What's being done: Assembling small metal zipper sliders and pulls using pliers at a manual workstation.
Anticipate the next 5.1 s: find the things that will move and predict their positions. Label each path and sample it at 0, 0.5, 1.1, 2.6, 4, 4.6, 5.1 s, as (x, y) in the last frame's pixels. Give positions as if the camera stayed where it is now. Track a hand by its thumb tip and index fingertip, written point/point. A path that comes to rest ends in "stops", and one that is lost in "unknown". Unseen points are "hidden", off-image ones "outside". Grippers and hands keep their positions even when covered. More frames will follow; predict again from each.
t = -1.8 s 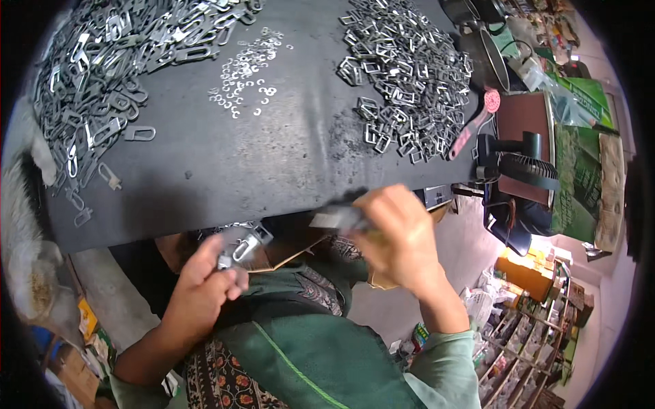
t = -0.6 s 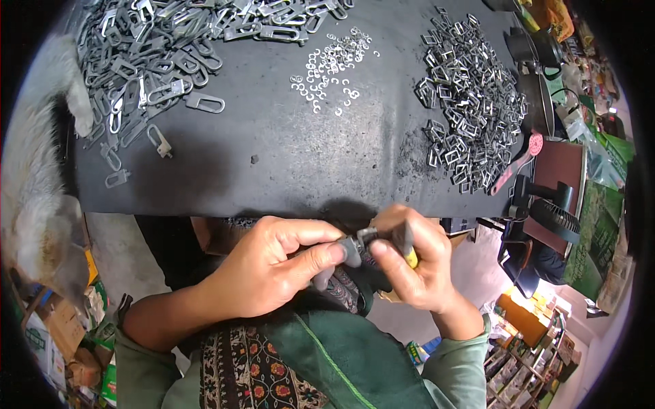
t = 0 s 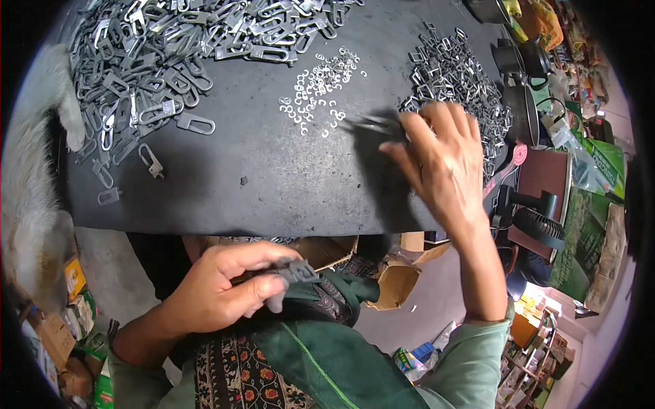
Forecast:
yellow-handled needle-nose pliers: (391, 127) (375, 102) (377, 120) (386, 246) (358, 267) (385, 146) (372, 140)
slotted metal pull tab: (276, 272) (289, 284) (284, 256) (277, 266) hidden hidden hidden
rectangular metal loop: (302, 272) (308, 293) (304, 257) (298, 267) hidden hidden hidden
slotted metal pull tab: hidden hidden hidden hidden (323, 265) (291, 282) (285, 273)
left hand: (281, 286)/(296, 270) (291, 297)/(303, 284) (290, 272)/(302, 261) (269, 280)/(280, 249) (324, 269)/(327, 258) (296, 287)/(313, 273) (294, 281)/(302, 264)
right hand: (390, 149)/(412, 133) (387, 108)/(390, 85) (387, 133)/(401, 107) (389, 258)/(403, 238) (353, 274)/(355, 258) (379, 162)/(403, 154) (373, 157)/(394, 149)

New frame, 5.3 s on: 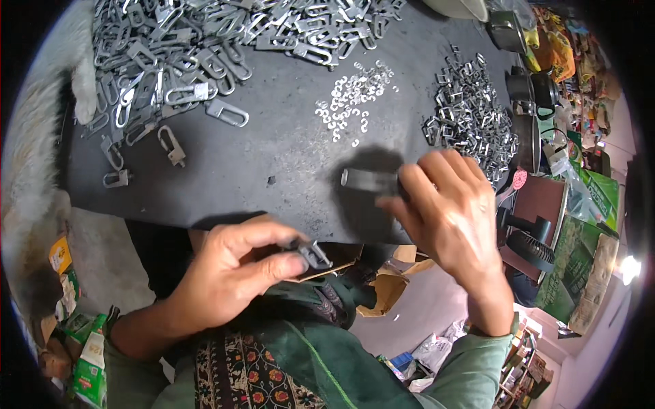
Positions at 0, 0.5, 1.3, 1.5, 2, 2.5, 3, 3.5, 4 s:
yellow-handled needle-nose pliers: (387, 183) (372, 244) (347, 265) (374, 251) (444, 158) (410, 232) (372, 283) (411, 259) (416, 251)
slotted metal pull tab: hidden hidden hidden hidden (143, 121) (332, 244) (344, 263) (350, 265) (353, 263)
rectangular metal loop: hidden hidden hidden hidden hidden (380, 234) (364, 262) (377, 260) (379, 256)
tiny silver C-clip: (344, 178) (322, 254) hidden hidden hidden hidden hidden hidden hidden
left hand: (303, 262)/(310, 249) (312, 258)/(322, 249) (201, 92)/(202, 65) (194, 83)/(202, 58) (134, 115)/(142, 86) (326, 247)/(331, 222) (341, 266)/(351, 263) (348, 268)/(352, 266) (352, 262)/(360, 254)
right hand: (390, 202)/(414, 188) (378, 257)/(397, 226) (346, 277)/(363, 264) (373, 260)/(394, 254) (442, 168)/(455, 167) (384, 239)/(393, 239) (362, 287)/(362, 277) (381, 267)/(390, 264) (380, 264)/(387, 262)

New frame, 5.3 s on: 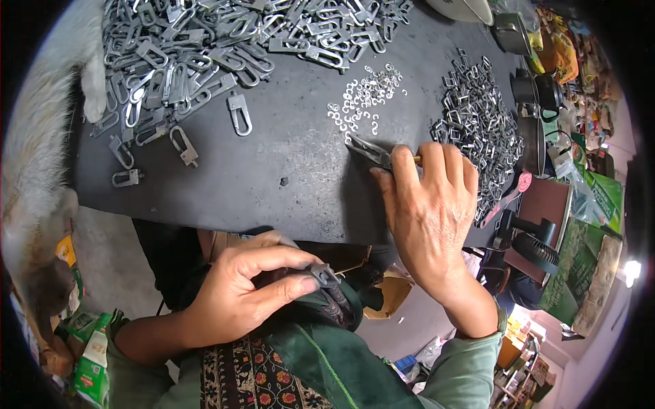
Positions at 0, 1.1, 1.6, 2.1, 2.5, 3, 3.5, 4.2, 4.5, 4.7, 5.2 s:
yellow-handled needle-nose pliers: (385, 160) (371, 259) (375, 258) (439, 232) (445, 181) (453, 222) (414, 254) (359, 215) (388, 141) (387, 137) (375, 234)
slotted metal pull tab: hidden hidden hidden (260, 248) (275, 252) (353, 260) (354, 264) (298, 281) (301, 291) (298, 286) (295, 249)
rectangular metal loop: hidden hidden hidden hidden hidden (418, 229) (373, 256) (317, 275) (318, 297) (318, 291) (316, 250)
tiny silver C-clip: (348, 140) (325, 277) (328, 270) hidden hidden hidden hidden hidden hidden hidden hidden
tiny silver C-clip: hidden hidden hidden hidden hidden hidden hidden hidden (344, 134) (347, 135) (326, 246)
left hand: (314, 284)/(317, 267) (317, 288)/(325, 266) (321, 273)/(331, 260) (264, 261)/(276, 231) (282, 256)/(291, 242) (343, 266)/(353, 263) (344, 271)/(348, 258) (298, 292)/(315, 274) (307, 303)/(318, 287) (300, 299)/(309, 284) (310, 259)/(316, 250)
right hand: (386, 175)/(404, 163) (375, 274)/(391, 231) (384, 252)/(399, 232) (434, 238)/(445, 231) (436, 185)/(456, 201) (423, 229)/(426, 233) (375, 260)/(382, 259) (349, 244)/(370, 216) (394, 160)/(405, 133) (391, 154)/(407, 136) (380, 247)/(398, 212)

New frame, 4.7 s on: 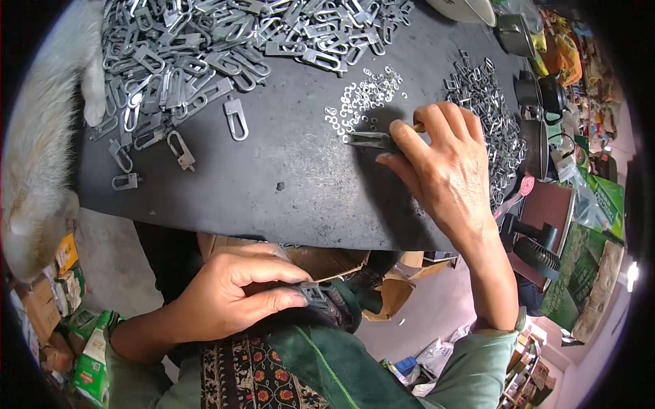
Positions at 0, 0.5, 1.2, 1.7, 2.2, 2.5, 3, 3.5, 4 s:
yellow-handled needle-nose pliers: (387, 141) (372, 240) (364, 270) (362, 268) (448, 145) (445, 145) (432, 184) (382, 259) (353, 265)
slotted metal pull tab: (295, 289) (291, 253) (299, 277) hidden hidden hidden hidden hidden hidden
rectangular metal loop: (314, 294) (312, 255) (321, 279) hidden hidden hidden hidden hidden hidden
slotted metal pull tab: hidden hidden hidden hidden hidden (227, 200) (303, 243) (331, 265) (308, 285)
rectangular metal loop: hidden hidden hidden hidden hidden hidden hidden (359, 263) (328, 286)
tiny silver C-clip: (346, 139) (322, 251) hidden hidden hidden hidden hidden hidden hidden
left hand: (296, 302)/(306, 288) (305, 264)/(312, 255) (299, 299)/(303, 274) (255, 67)/(258, 35) (224, 35)/(239, 4) (208, 196)/(233, 174) (302, 241)/(316, 233) (328, 273)/(335, 266) (317, 293)/(335, 280)
right hand: (390, 158)/(407, 140) (377, 253)/(396, 217) (353, 283)/(377, 246) (365, 277)/(381, 265) (446, 159)/(457, 165) (441, 153)/(452, 163) (418, 185)/(432, 184) (358, 267)/(368, 262) (343, 286)/(359, 258)

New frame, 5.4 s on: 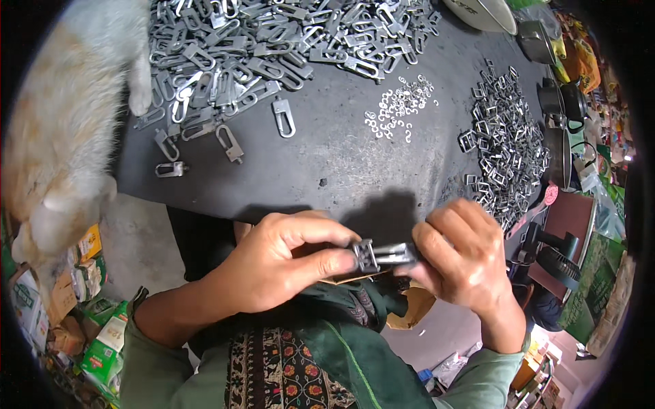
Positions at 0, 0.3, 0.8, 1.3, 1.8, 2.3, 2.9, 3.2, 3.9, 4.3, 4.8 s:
yellow-handled needle-nose pliers: (404, 254) (375, 271) (481, 161) (467, 150) (442, 227) (409, 250) (443, 240) (424, 246) (390, 270) (438, 143) (433, 162)
slotted metal pull tab: hidden hidden hidden (217, 29) (329, 190) (349, 199) (370, 250) (374, 247) (347, 268) (353, 281) (356, 245)
rectangular metal loop: hidden hidden hidden hidden (419, 224) (378, 255) (410, 246) (400, 243) (368, 275) (370, 289) (377, 247)
tiny silver C-clip: hidden hidden hidden hidden hidden hidden hidden hidden hidden (406, 138) (398, 157)
left hand: (348, 256)/(357, 244) (299, 90)/(316, 54) (298, 52)/(307, 43) (186, 32)/(211, 18) (346, 186)/(362, 176) (354, 182)/(370, 152) (374, 251)/(376, 244) (378, 254)/(382, 252) (362, 279)/(369, 267) (356, 288)/(367, 281) (365, 254)/(368, 243)
right hand: (400, 267)/(423, 240) (375, 284)/(395, 265) (472, 167)/(487, 177) (471, 158)/(480, 159) (416, 233)/(426, 231) (373, 259)/(370, 253) (412, 249)/(409, 246) (401, 249)/(410, 246) (383, 278)/(395, 267) (439, 157)/(455, 140) (440, 176)/(460, 163)

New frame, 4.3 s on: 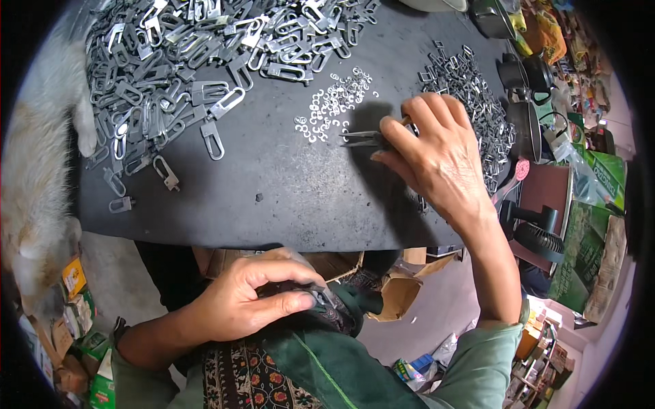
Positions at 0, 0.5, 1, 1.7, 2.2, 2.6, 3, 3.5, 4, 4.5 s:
yellow-handled needle-nose pliers: (381, 138) (377, 159) (373, 243) (426, 125) (417, 152) (384, 226) (389, 246) (375, 238) (379, 167) (361, 151)
slotted metal pull tab: (305, 293) (300, 257) (311, 252) hidden hidden hidden hidden hidden hidden hidden
rectangular metal loop: (323, 300) (322, 257) (331, 254) hidden hidden hidden hidden hidden hidden hidden
slotted metal pull tab: hidden hidden hidden (263, 259) (314, 254) (325, 251) (327, 265) (329, 267) (280, 280) (293, 285)
rectangular metal loop: hidden hidden hidden hidden hidden (345, 236) (351, 253) (346, 258) (298, 276) (313, 282)
tiny silver C-clip: (345, 138) (338, 159) (328, 253) hidden hidden hidden hidden hidden hidden hidden
left hand: (309, 300)/(320, 291) (309, 266)/(313, 254) (320, 261)/(326, 250) (263, 268)/(266, 234) (295, 256)/(318, 244) (321, 253)/(335, 265) (324, 270)/(331, 278) (301, 269)/(308, 260) (281, 290)/(299, 274) (300, 296)/(305, 277)
right hand: (384, 152)/(398, 133) (387, 173)/(406, 155) (373, 252)/(393, 222) (433, 140)/(441, 146) (415, 157)/(424, 154) (348, 242)/(352, 237) (349, 257)/(356, 254) (341, 267)/(344, 265) (369, 188)/(396, 176) (363, 171)/(384, 164)

